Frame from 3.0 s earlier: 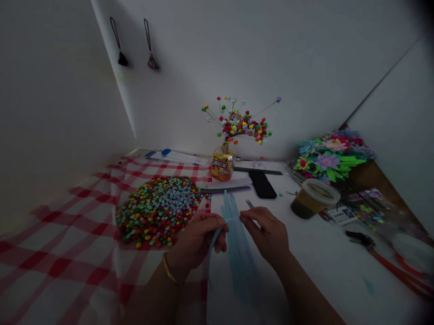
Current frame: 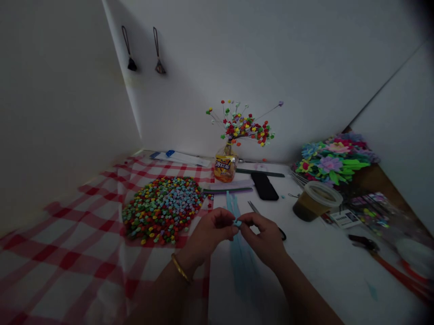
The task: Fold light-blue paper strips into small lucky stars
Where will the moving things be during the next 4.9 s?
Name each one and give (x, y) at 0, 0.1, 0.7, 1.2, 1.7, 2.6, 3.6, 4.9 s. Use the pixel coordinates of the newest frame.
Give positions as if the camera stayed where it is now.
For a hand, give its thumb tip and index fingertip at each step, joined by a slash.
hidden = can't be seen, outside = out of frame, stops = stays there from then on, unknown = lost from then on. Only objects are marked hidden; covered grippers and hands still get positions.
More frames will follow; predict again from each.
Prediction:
right hand: (243, 224)/(238, 223) (241, 224)/(238, 223) (242, 226)/(242, 227) (247, 219)/(250, 223) (248, 218)/(250, 221) (243, 222)/(245, 226) (238, 230)/(242, 236) (240, 224)/(241, 228)

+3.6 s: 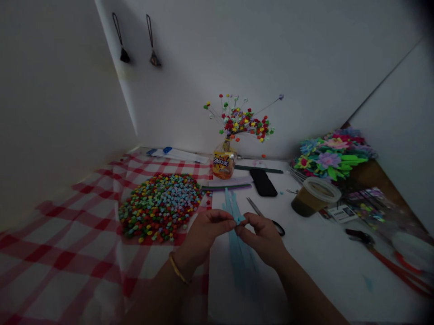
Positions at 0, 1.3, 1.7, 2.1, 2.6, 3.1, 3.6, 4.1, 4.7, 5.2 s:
right hand: (237, 227)/(242, 233) (239, 221)/(241, 224) (237, 227)/(241, 230) (237, 231)/(242, 232) (238, 221)/(241, 229) (240, 225)/(246, 232) (240, 226)/(246, 234) (242, 221)/(245, 230) (239, 227)/(242, 234) (238, 227)/(242, 233)

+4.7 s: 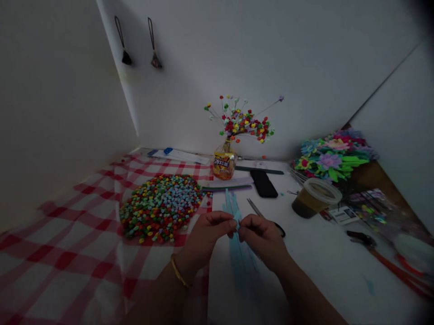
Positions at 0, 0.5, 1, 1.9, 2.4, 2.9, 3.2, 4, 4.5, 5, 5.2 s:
light-blue paper strip: (237, 226) (237, 225) (238, 221) (237, 223) (240, 222) (236, 228) (235, 228) (236, 226) (239, 224) (234, 224) (240, 238)
right hand: (239, 228)/(242, 235) (238, 228)/(242, 235) (238, 226)/(242, 233) (239, 224)/(242, 229) (240, 227)/(243, 227) (242, 231)/(237, 228) (240, 231)/(234, 230) (241, 229)/(236, 231) (242, 225)/(244, 229) (240, 225)/(238, 214) (243, 228)/(236, 228)

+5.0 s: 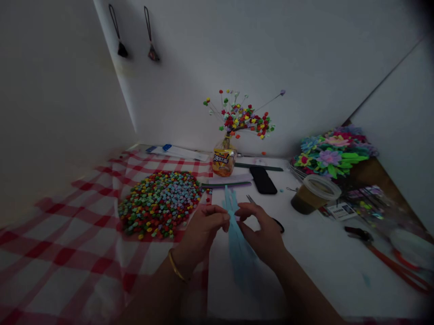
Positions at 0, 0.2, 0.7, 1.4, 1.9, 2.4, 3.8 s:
light-blue paper strip: (233, 220) (240, 233) (254, 218) (257, 212) (254, 219) (252, 218) (264, 217)
left hand: (230, 216)/(229, 218) (232, 220)/(231, 224) (240, 228)/(238, 222) (241, 225)/(239, 222) (240, 224)/(237, 223) (241, 223)/(236, 220) (239, 223)/(240, 223)
right hand: (240, 221)/(238, 210) (243, 224)/(236, 224) (240, 220)/(245, 228) (245, 218)/(246, 222) (244, 223)/(247, 226) (240, 221)/(245, 223) (244, 220)/(244, 221)

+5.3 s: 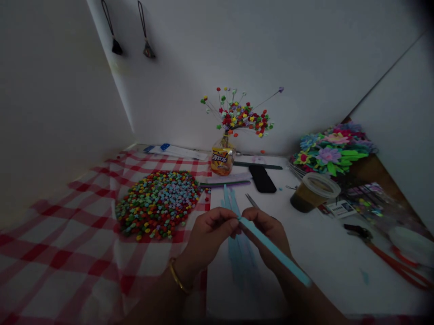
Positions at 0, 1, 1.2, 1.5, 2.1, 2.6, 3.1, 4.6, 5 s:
light-blue paper strip: (259, 235) (255, 211) (251, 213) (254, 214) (254, 213) (256, 216) (261, 239) (249, 212) (254, 214)

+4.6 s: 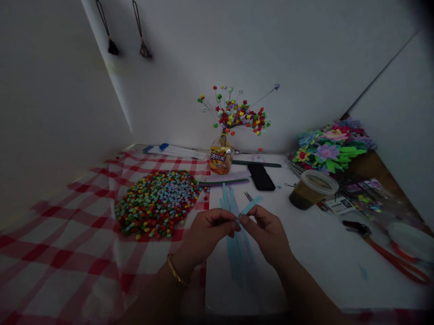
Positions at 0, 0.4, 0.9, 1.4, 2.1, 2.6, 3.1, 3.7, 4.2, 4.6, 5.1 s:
light-blue paper strip: (247, 209) (252, 211) (252, 210) (251, 211) (244, 218) (247, 237) (247, 234) (237, 213) (251, 212) (251, 213) (247, 214)
right hand: (242, 217)/(243, 221) (244, 216)/(243, 221) (241, 215)/(242, 219) (242, 215)/(243, 220) (244, 217)/(241, 218) (243, 223)/(233, 227) (238, 221)/(237, 222) (237, 222)/(240, 225) (243, 216)/(245, 222) (245, 215)/(247, 221) (239, 217)/(240, 223)

